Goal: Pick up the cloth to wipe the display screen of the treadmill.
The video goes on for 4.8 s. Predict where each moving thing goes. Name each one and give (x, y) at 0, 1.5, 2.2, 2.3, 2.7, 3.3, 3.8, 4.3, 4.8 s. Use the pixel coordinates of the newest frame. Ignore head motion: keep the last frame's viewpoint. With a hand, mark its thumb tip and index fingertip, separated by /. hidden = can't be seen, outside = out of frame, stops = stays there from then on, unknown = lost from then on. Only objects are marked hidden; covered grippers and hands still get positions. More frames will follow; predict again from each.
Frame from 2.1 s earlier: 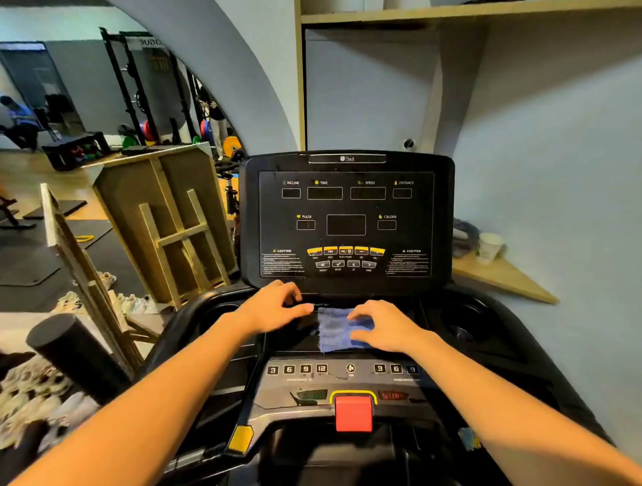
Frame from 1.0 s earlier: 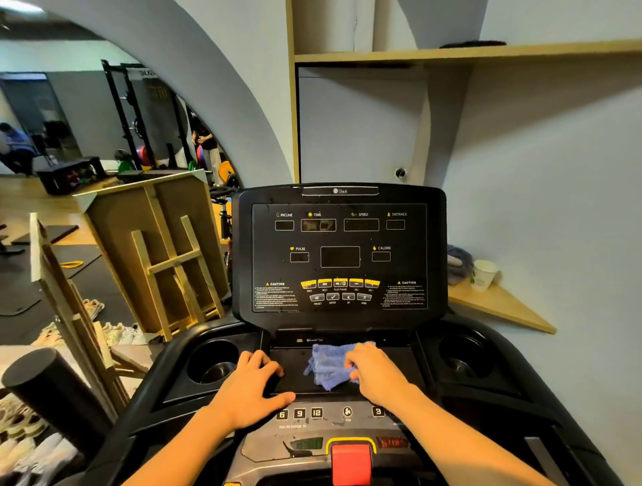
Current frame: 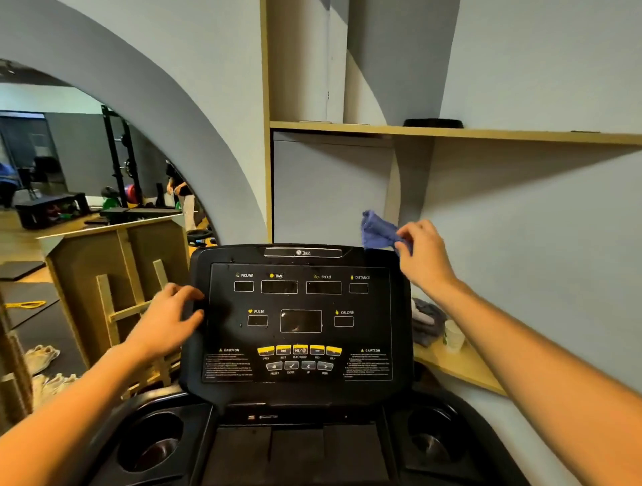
blue cleaning cloth: (380, 231) (366, 364) (358, 381) (347, 381) (274, 380) (227, 373) (225, 300) (257, 260) (345, 268)
left hand: (200, 315)/(202, 297) (202, 291)/(196, 258) (200, 299)/(194, 264) (199, 300)/(192, 265) (194, 307)/(189, 268) (186, 331)/(178, 294) (186, 336)/(180, 301) (193, 336)/(181, 307) (195, 336)/(183, 309)
right hand: (396, 252)/(395, 248) (357, 387)/(355, 357) (338, 404)/(345, 379) (324, 405)/(332, 377) (242, 413)/(258, 382) (196, 414)/(205, 375) (207, 316)/(202, 284) (241, 275)/(239, 244) (330, 278)/(337, 249)

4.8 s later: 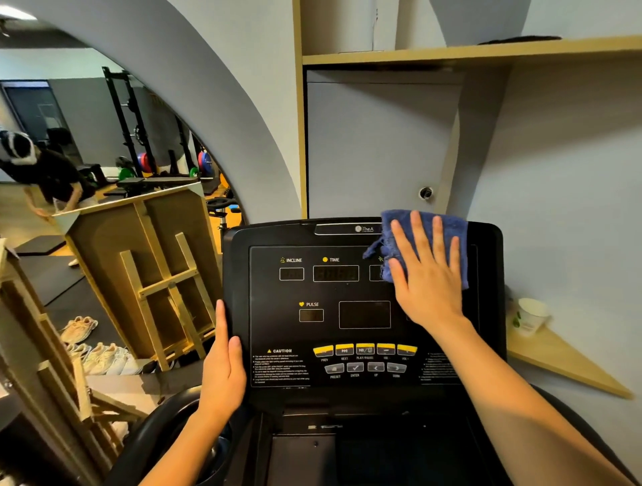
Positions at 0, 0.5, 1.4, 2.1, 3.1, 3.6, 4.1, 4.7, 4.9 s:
blue cleaning cloth: (423, 248) (453, 301) (411, 364) (323, 369) (295, 266) (345, 263) (425, 259) (472, 273) (477, 306)
right hand: (399, 260)/(407, 223) (420, 310)/(435, 275) (374, 381)/(387, 348) (287, 399)/(296, 350) (267, 282)/(267, 245) (321, 279)/(320, 243) (397, 269)/(400, 233) (446, 281)/(457, 246) (447, 310)/(461, 275)

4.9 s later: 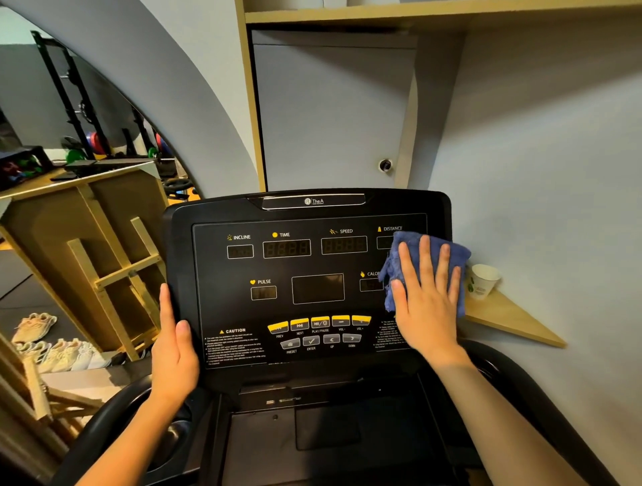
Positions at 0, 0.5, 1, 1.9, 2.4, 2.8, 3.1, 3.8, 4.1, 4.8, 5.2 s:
blue cleaning cloth: (426, 273) (421, 336) (404, 353) (263, 362) (228, 323) (216, 232) (223, 223) (340, 219) (336, 261) (313, 355) (298, 357)
left hand: (188, 322)/(165, 287) (187, 321)/(164, 287) (183, 321)/(159, 285) (168, 329)/(162, 297) (153, 340)/(162, 308) (151, 337)/(162, 306) (149, 337)/(162, 306) (155, 335)/(162, 305) (156, 337)/(162, 306) (158, 335)/(163, 306) (163, 343)/(163, 307)
right hand: (399, 279)/(412, 244) (394, 351)/(404, 319) (373, 364)/(387, 334) (197, 406)/(227, 358) (181, 364)/(184, 315) (183, 262)/(170, 220) (200, 254)/(182, 212) (306, 236)/(308, 195) (300, 284)/(304, 244) (265, 390)/(283, 340) (249, 401)/(262, 351)

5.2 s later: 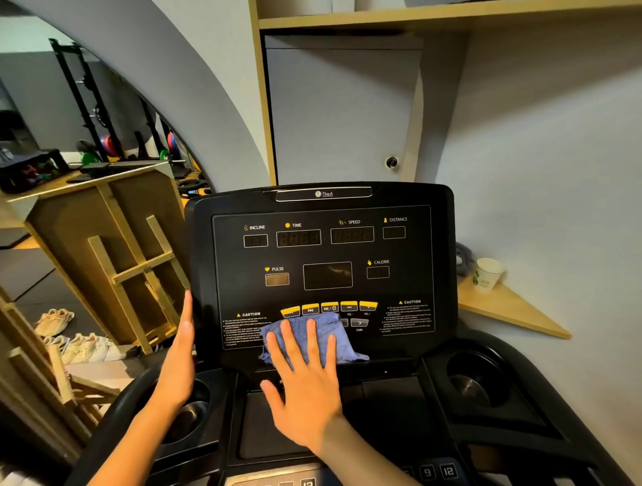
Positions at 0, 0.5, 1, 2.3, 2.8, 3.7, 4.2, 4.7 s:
blue cleaning cloth: (309, 340) (372, 335) (403, 316) (361, 204) (254, 215) (230, 306) (261, 341) (295, 339)
left hand: (188, 321)/(186, 290) (189, 321)/(187, 291) (210, 324)/(191, 289) (221, 328)/(188, 288) (204, 318)/(190, 290) (178, 316)/(187, 291) stops
right hand: (264, 378)/(276, 333) (353, 356)/(352, 323) (387, 331)/(385, 301) (322, 204)/(338, 172) (219, 223)/(230, 184) (201, 329)/(200, 287) (243, 366)/(237, 327) (287, 369)/(281, 330)

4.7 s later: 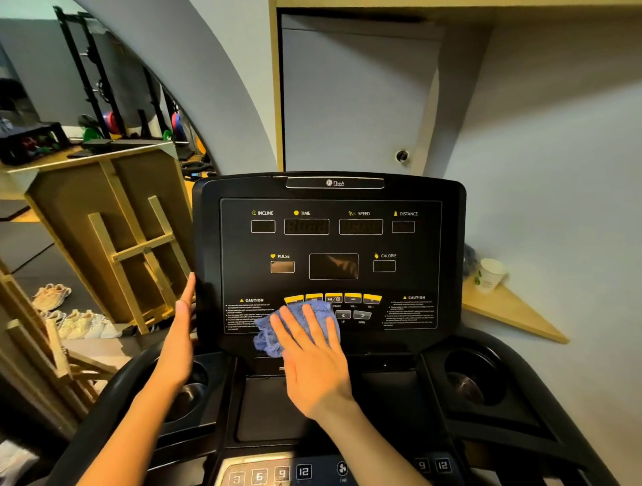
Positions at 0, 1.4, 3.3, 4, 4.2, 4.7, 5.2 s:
blue cleaning cloth: (297, 328) (423, 325) (299, 201) (257, 237) (257, 259) (293, 294) (345, 303)
left hand: (181, 298)/(191, 273) (182, 297)/(191, 271) (196, 300)/(194, 268) (189, 299)/(191, 271) (189, 299)/(191, 271) (194, 293)/(194, 270) (195, 298)/(194, 271)
right hand: (288, 357)/(283, 318) (428, 347)/(416, 310) (282, 215)/(293, 177) (242, 255)/(244, 214) (247, 281)/(243, 237) (288, 322)/(281, 274) (345, 324)/(336, 283)

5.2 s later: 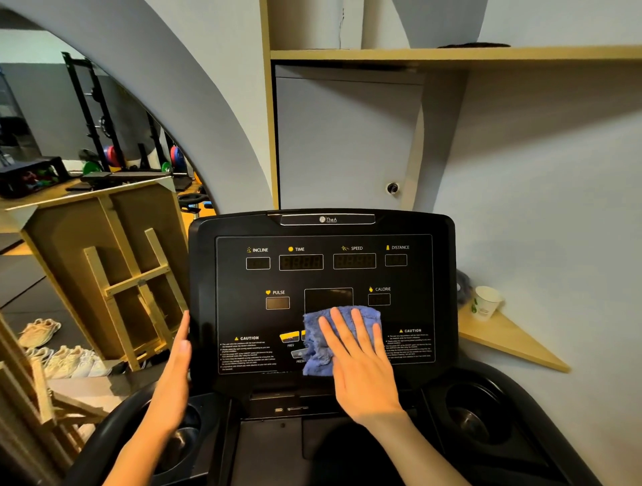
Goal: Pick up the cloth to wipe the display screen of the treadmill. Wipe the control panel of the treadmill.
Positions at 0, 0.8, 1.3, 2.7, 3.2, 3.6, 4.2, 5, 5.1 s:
blue cleaning cloth: (341, 339) (383, 287) (368, 262) (310, 320) (423, 342) (502, 418) outside outside outside
left hand: (188, 340)/(188, 310) (185, 343)/(185, 311) (187, 342)/(186, 310) (189, 341)/(184, 310) (188, 437)/(187, 398) outside outside outside outside
right hand: (342, 361)/(331, 318) (373, 304)/(376, 264) (354, 278)/(366, 241) (312, 337)/(302, 296) (444, 361)/(437, 324) (532, 442)/(515, 397) outside outside outside

